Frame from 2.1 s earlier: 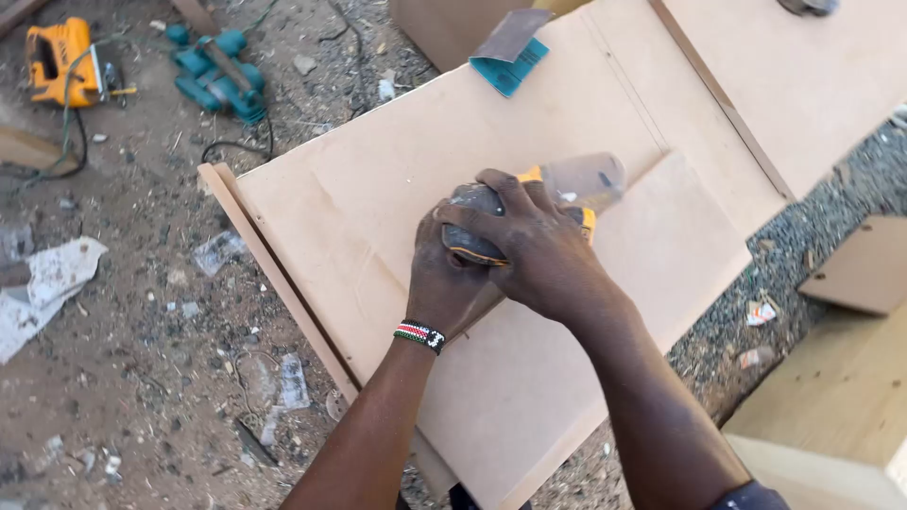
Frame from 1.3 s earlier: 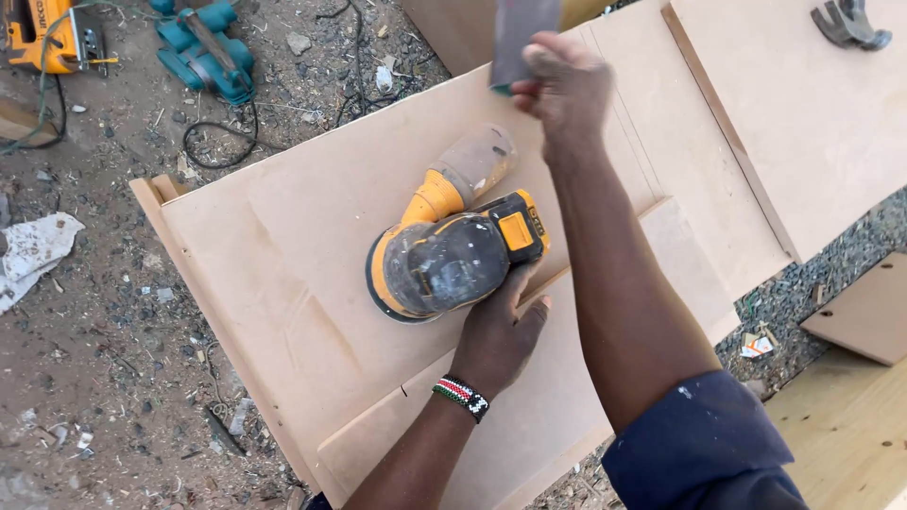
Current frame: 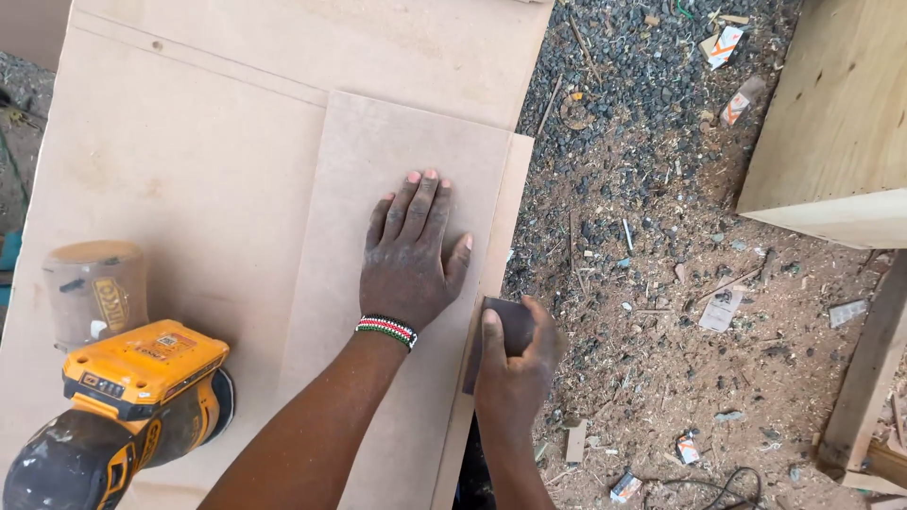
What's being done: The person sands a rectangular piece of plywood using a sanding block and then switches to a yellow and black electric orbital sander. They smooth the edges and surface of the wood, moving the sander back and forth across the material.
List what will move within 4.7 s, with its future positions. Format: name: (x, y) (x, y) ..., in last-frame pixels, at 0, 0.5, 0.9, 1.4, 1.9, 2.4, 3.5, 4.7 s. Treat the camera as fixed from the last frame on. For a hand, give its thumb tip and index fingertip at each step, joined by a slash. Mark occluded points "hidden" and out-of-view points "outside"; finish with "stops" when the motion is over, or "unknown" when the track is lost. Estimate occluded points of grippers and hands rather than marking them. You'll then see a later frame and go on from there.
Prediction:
teal sanding block with dark sandpaper: (499, 340) (500, 312) (512, 274) (510, 311) (500, 330) (497, 347) (486, 387) (477, 439)
left hand: (467, 236)/(447, 187) (473, 239)/(453, 187) (477, 241)/(456, 188) (474, 246)/(455, 189) (465, 238)/(451, 187) (468, 241)/(453, 188) (469, 242)/(454, 187) (457, 316)/(446, 270)
right hand: (499, 313)/(532, 295) (484, 295)/(516, 279) (496, 253)/(529, 244) (492, 291)/(506, 286) (482, 315)/(500, 303) (478, 333)/(502, 316) (468, 369)/(487, 357) (455, 410)/(472, 403)

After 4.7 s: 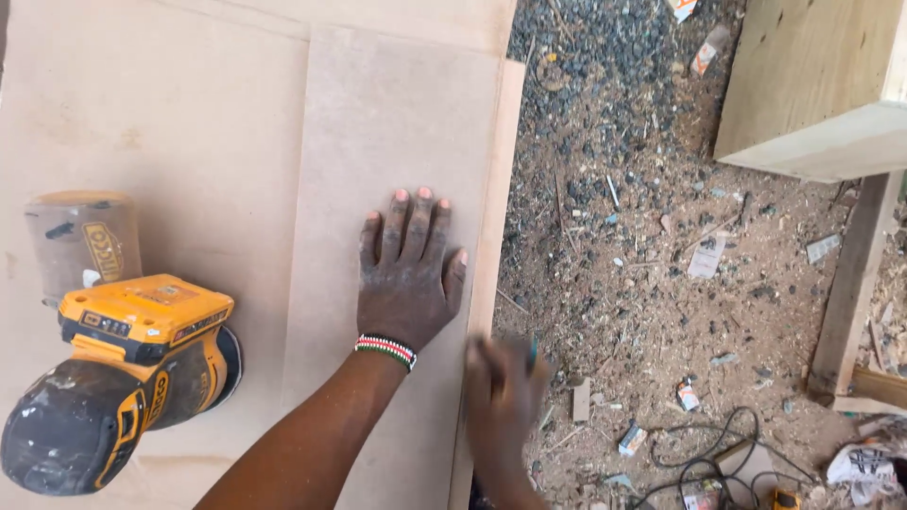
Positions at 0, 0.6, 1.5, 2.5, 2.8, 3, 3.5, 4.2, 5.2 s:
teal sanding block with dark sandpaper: (496, 371) (489, 386) (482, 429) (473, 475) outside (471, 459) (478, 434) (490, 327) outside
left hand: (462, 252)/(447, 205) (449, 254)/(447, 222) (438, 365)/(427, 323) (430, 418)/(423, 385) (430, 415)/(421, 383) (430, 418)/(422, 383) (430, 424)/(423, 387) (431, 421)/(423, 385) (430, 416)/(418, 388)
right hand: (468, 351)/(484, 345) (468, 367)/(486, 352) (459, 415)/(479, 398) (457, 463)/(480, 440) (453, 505)/(478, 478) (458, 443)/(481, 429) (461, 416)/(482, 404) (469, 314)/(492, 303) (450, 506)/(464, 509)

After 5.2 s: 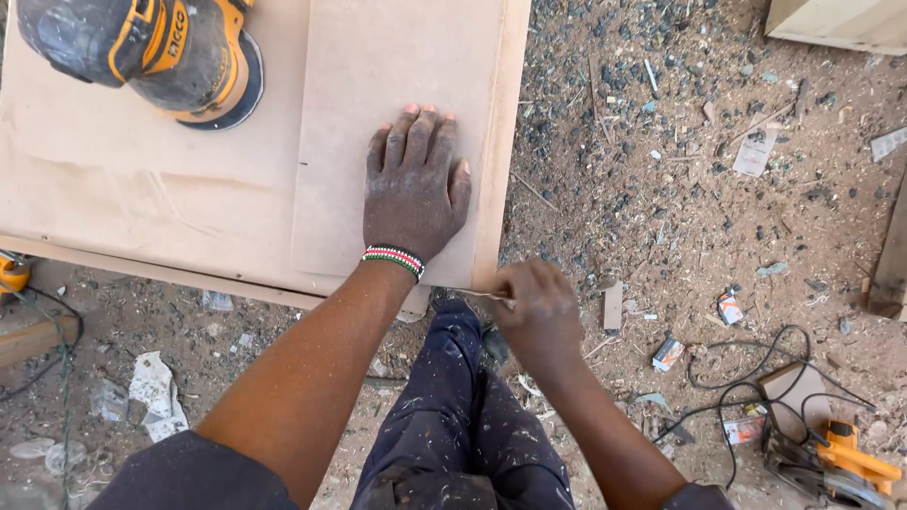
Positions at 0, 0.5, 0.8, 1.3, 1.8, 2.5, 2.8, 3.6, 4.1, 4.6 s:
teal sanding block with dark sandpaper: (489, 296) (507, 311) (522, 198) (513, 313) (535, 258) (475, 311) (502, 198) (508, 288) (530, 53) (511, 339)
right hand: (484, 290)/(499, 291) (519, 289)/(502, 294) (528, 133)/(483, 162) (496, 290)/(523, 279) (540, 198)/(523, 218) (469, 282)/(488, 300) (504, 157)/(504, 172) (493, 266)/(546, 242) (510, 24)/(562, 7) (496, 318)/(557, 288)

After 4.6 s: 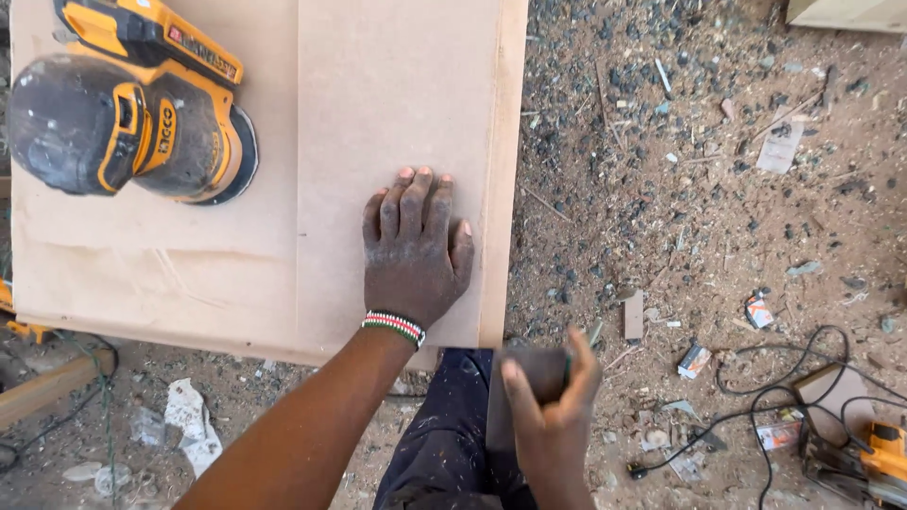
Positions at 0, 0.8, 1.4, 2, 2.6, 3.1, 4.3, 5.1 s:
teal sanding block with dark sandpaper: (527, 390) (510, 285) (534, 10) outside outside (542, 49) (648, 147) outside
narrow rectangular plywood board: (405, 163) (405, 163) (405, 163) (405, 163) (405, 163) (405, 163) (496, 138) outside
left hand: (461, 224)/(446, 179) (461, 205)/(450, 176) (479, 109)/(464, 105) (475, 115)/(473, 56) outside outside (443, 185)/(439, 173) (812, 327)/(764, 291)
right hand: (511, 370)/(573, 332) (499, 259)/(524, 233) outside outside outside (522, 30)/(555, 11) (611, 71)/(604, 103) outside

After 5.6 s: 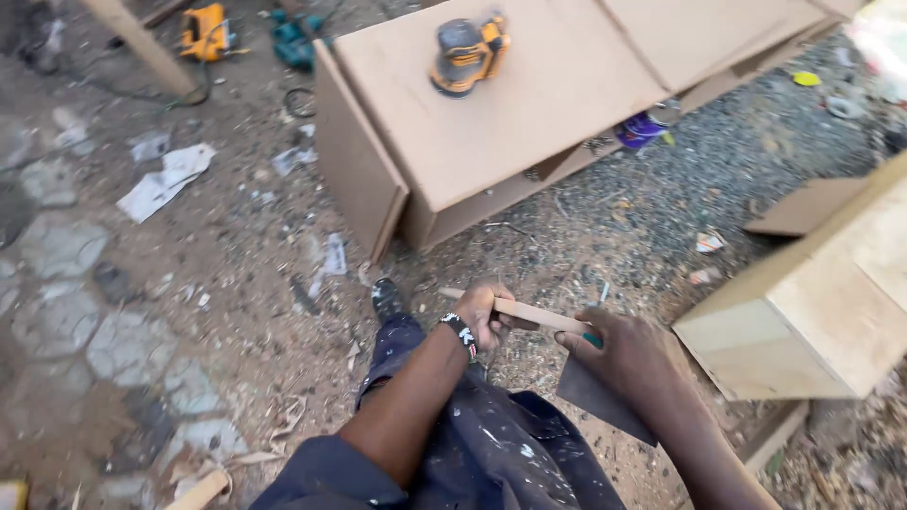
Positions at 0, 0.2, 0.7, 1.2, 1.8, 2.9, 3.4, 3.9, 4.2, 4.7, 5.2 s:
teal sanding block with dark sandpaper: (602, 392) (536, 339) (378, 253) (376, 181) (395, 193) (694, 149) (685, 70) (629, 28) (641, 25) outside outside
narrow rectangular plywood board: (524, 310) (451, 300) (331, 217) (336, 161) (335, 130) hidden hidden hidden hidden hidden hidden
left hand: (513, 302)/(509, 302) (439, 301)/(432, 311) (325, 250)/(341, 254) (326, 189)/(339, 199) (376, 183)/(382, 196) (681, 130)/(679, 132) (681, 58)/(673, 56) (622, 17)/(607, 19) (635, 16)/(622, 22) outside outside
right hand: (562, 338)/(575, 319) (511, 278)/(541, 292) (337, 218)/(357, 235) (360, 158)/(372, 164) (378, 153)/(387, 170) (722, 133)/(716, 138) (707, 67)/(701, 75) (707, 1)/outside (696, 2)/outside outside outside

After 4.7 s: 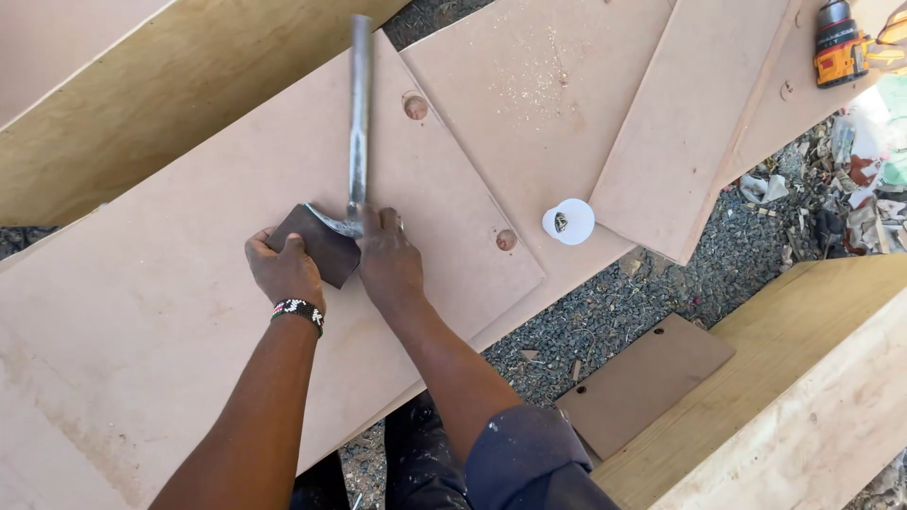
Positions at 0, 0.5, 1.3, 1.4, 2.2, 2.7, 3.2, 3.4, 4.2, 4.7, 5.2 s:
teal sanding block with dark sandpaper: (319, 244) (448, 221) (369, 359) (349, 387) outside outside outside outside outside outside outside
wide plywood panel with two hinge holes: (269, 283) (269, 283) (177, 376) (180, 396) (133, 494) outside stops
metal claw hammer: (357, 156) (521, 102) (531, 126) (531, 126) (531, 126) (531, 126) (531, 126) (531, 126) hidden hidden hidden
left hand: (299, 238)/(283, 232) (445, 204)/(437, 200) (360, 344)/(354, 335) (335, 373)/(333, 364) outside outside outside outside outside outside outside
right hand: (361, 241)/(366, 208) (484, 170)/(497, 141) (395, 346)/(442, 336) (384, 375)/(431, 369) outside outside outside outside outside outside outside

